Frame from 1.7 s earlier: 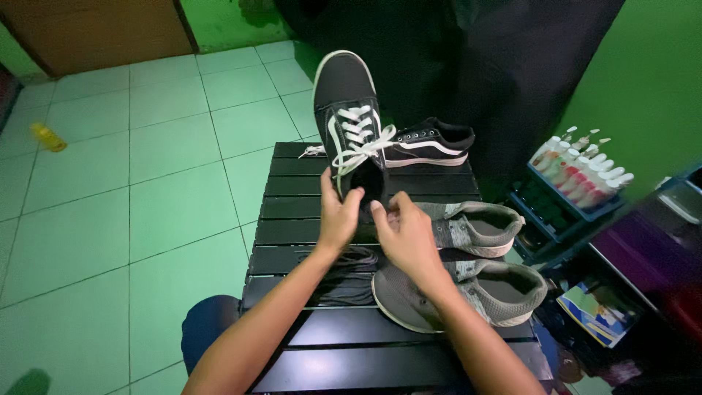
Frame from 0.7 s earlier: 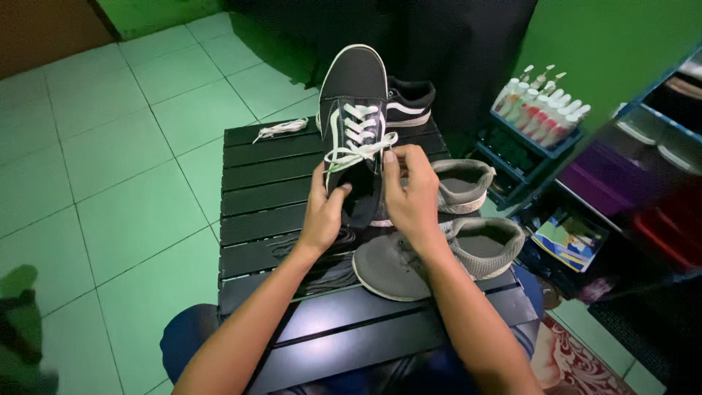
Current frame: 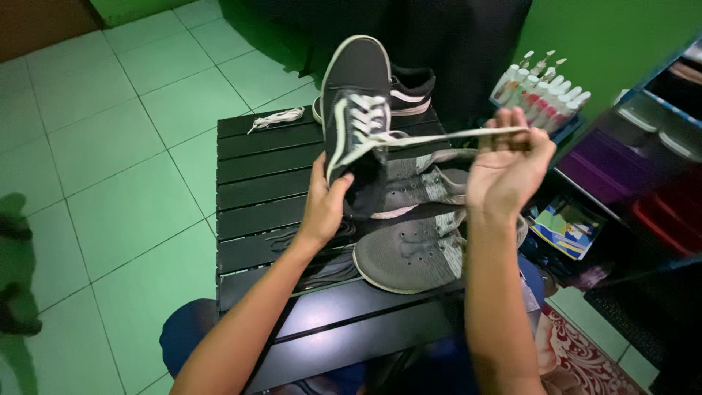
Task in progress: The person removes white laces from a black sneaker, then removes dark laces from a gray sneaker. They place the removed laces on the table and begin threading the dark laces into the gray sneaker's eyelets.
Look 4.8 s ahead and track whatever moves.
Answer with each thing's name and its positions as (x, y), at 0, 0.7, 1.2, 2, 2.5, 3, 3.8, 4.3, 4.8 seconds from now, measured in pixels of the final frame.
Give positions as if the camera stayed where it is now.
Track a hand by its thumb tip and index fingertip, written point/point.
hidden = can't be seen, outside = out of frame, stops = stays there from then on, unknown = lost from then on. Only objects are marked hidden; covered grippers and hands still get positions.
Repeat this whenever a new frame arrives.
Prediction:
black sneaker with white stripe: (358, 123) (367, 124) (349, 125) (365, 125) (382, 125) (372, 125) (378, 125) (393, 130) (397, 132)
white shoelace: (376, 132) (377, 139) (365, 145) (374, 143) (385, 149) (381, 149) (385, 133) (395, 130) (401, 124)
left hand: (346, 176)/(336, 149) (351, 181)/(335, 151) (342, 174)/(331, 151) (347, 180)/(331, 150) (352, 184)/(341, 154) (344, 178)/(336, 152) (358, 177)/(351, 160) (357, 168)/(365, 160) (379, 161)/(366, 139)
right hand: (532, 131)/(522, 138) (382, 168)/(386, 151) (397, 173)/(401, 193) (371, 175)/(384, 163) (370, 204)/(388, 197) (405, 247)/(402, 224) (393, 185)/(417, 188) (412, 164)/(412, 161) (411, 151)/(411, 151)

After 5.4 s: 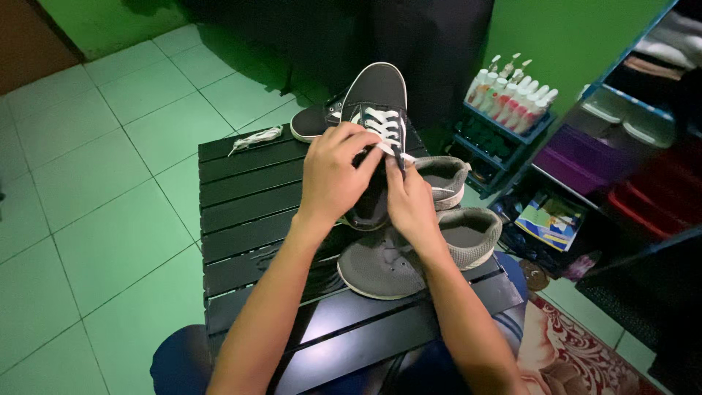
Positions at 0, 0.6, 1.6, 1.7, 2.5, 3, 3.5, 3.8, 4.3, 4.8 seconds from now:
black sneaker with white stripe: (377, 134) (385, 140) (403, 144) (403, 146) (408, 147) (422, 150) (424, 148) (423, 143) (423, 135) (417, 142)
white shoelace: (384, 132) (390, 135) (410, 139) (410, 139) (413, 139) (429, 134) (429, 133) (427, 131) (427, 124) (425, 131)
left hand: (378, 152)/(374, 145) (393, 165)/(392, 158) (402, 163)/(401, 155) (389, 148)/(386, 144) (409, 175)/(412, 165) (376, 153)/(373, 150) (408, 178)/(394, 158) (400, 159)/(395, 150) (402, 166)/(397, 149) (393, 161)/(391, 150)
right hand: (392, 162)/(394, 161) (398, 167)/(398, 170) (420, 168)/(423, 166) (423, 165)/(425, 164) (423, 172)/(426, 165) (444, 168)/(446, 164) (440, 164)/(441, 159) (437, 166)/(441, 158) (412, 158)/(422, 143) (458, 145)/(465, 139)

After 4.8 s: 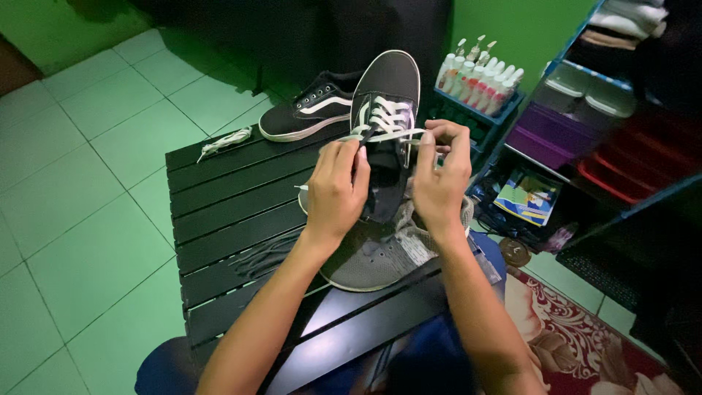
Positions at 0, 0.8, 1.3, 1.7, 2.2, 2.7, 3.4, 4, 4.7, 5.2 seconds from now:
black sneaker with white stripe: (384, 132) (385, 134) (393, 134) (396, 124) (397, 136) (446, 134) (443, 156) (420, 143) (392, 124) (371, 124)
white shoelace: (392, 121) (395, 126) (398, 124) (399, 118) (402, 125) (451, 119) (452, 143) (424, 132) (392, 110) (372, 112)
left hand: (362, 153)/(359, 142) (366, 153)/(362, 145) (371, 156)/(367, 146) (367, 151)/(362, 142) (375, 156)/(369, 149) (416, 160)/(411, 151) (434, 173)/(445, 150) (405, 145)/(406, 110) (332, 97)/(328, 102) (375, 140)/(375, 134)
right hand: (425, 132)/(432, 126) (458, 142)/(468, 122) (398, 154)/(409, 146) (400, 182)/(421, 176) (480, 173)/(489, 168) (449, 180)/(469, 167) (455, 195)/(457, 193) (441, 182)/(444, 174) (420, 157)/(422, 153) (395, 161)/(396, 150)

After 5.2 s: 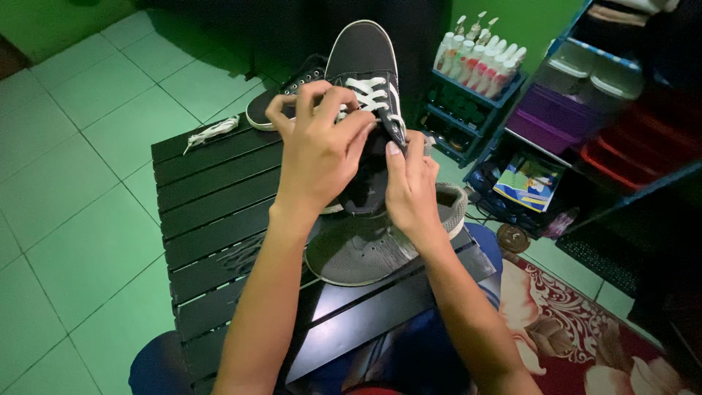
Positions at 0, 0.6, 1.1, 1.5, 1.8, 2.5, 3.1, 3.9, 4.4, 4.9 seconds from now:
black sneaker with white stripe: (367, 110) (372, 110) (389, 114) (399, 113) (396, 113) (390, 107) (392, 109) (389, 110) (394, 111) (383, 104)
white shoelace: (367, 97) (370, 97) (380, 94) (396, 94) (396, 95) (395, 92) (397, 95) (393, 93) (399, 96) (389, 87)
left hand: (371, 127)/(371, 120) (324, 125)/(326, 123) (257, 111)/(259, 118) (339, 154)/(337, 153) (360, 121)/(354, 113) (376, 118)/(368, 112) (375, 119)/(368, 115) (373, 118)/(365, 114) (373, 115)/(364, 111) (364, 110)/(356, 108)
right hand: (393, 149)/(394, 136) (406, 138)/(405, 134) (415, 138)/(413, 134) (430, 138)/(427, 133) (424, 144)/(422, 138) (394, 132)/(412, 101) (408, 116)/(420, 94) (404, 116)/(414, 90) (490, 101)/(487, 102) (480, 125)/(455, 120)

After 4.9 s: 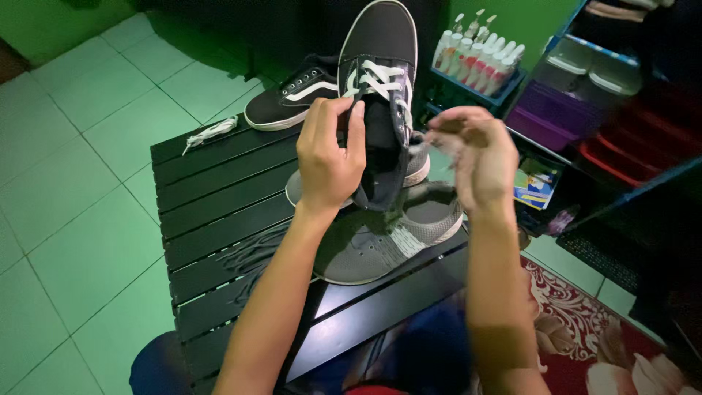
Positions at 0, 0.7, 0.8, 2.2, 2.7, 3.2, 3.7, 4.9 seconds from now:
black sneaker with white stripe: (378, 101) (374, 99) (376, 98) (367, 118) (370, 121) (369, 115) (381, 123) (386, 94)
white shoelace: (385, 83) (380, 82) (381, 82) (362, 98) (362, 99) (373, 101) (351, 104) (386, 80)
left hand: (359, 107)/(351, 106) (356, 105)/(347, 104) (353, 103)/(345, 103) (339, 114)/(334, 78) (329, 91)/(322, 85) (374, 126)/(375, 120) (277, 90)/(282, 97) (368, 109)/(358, 106)
right hand: (478, 121)/(453, 116) (402, 124)/(414, 139) (407, 123)/(411, 130) (396, 134)/(398, 143) (400, 137)/(405, 153) (396, 138)/(399, 151) (411, 134)/(413, 148) (387, 108)/(405, 90)

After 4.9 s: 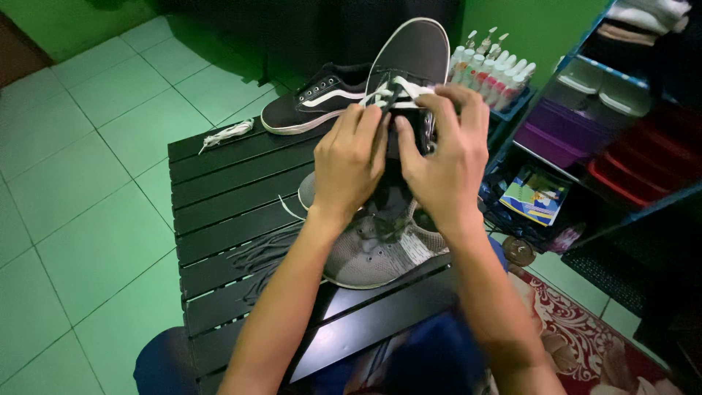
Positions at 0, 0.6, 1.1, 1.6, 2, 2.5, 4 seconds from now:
black sneaker with white stripe: (404, 108) (395, 106) (388, 110) (392, 103) (388, 112) (393, 113) (376, 123)
white shoelace: (405, 94) (405, 91) (402, 90) (396, 89) (406, 93) (401, 93) (412, 132)
left hand: (385, 120)/(377, 117) (382, 118)/(371, 118) (371, 113)/(363, 112) (379, 118)/(371, 116) (376, 115)/(368, 114) (378, 116)/(370, 116) (384, 135)/(387, 113)
right hand: (404, 121)/(422, 104) (417, 113)/(435, 83) (475, 91)/(477, 95) (390, 120)/(394, 106) (486, 92)/(478, 88) (421, 109)/(432, 96) (393, 151)/(402, 138)

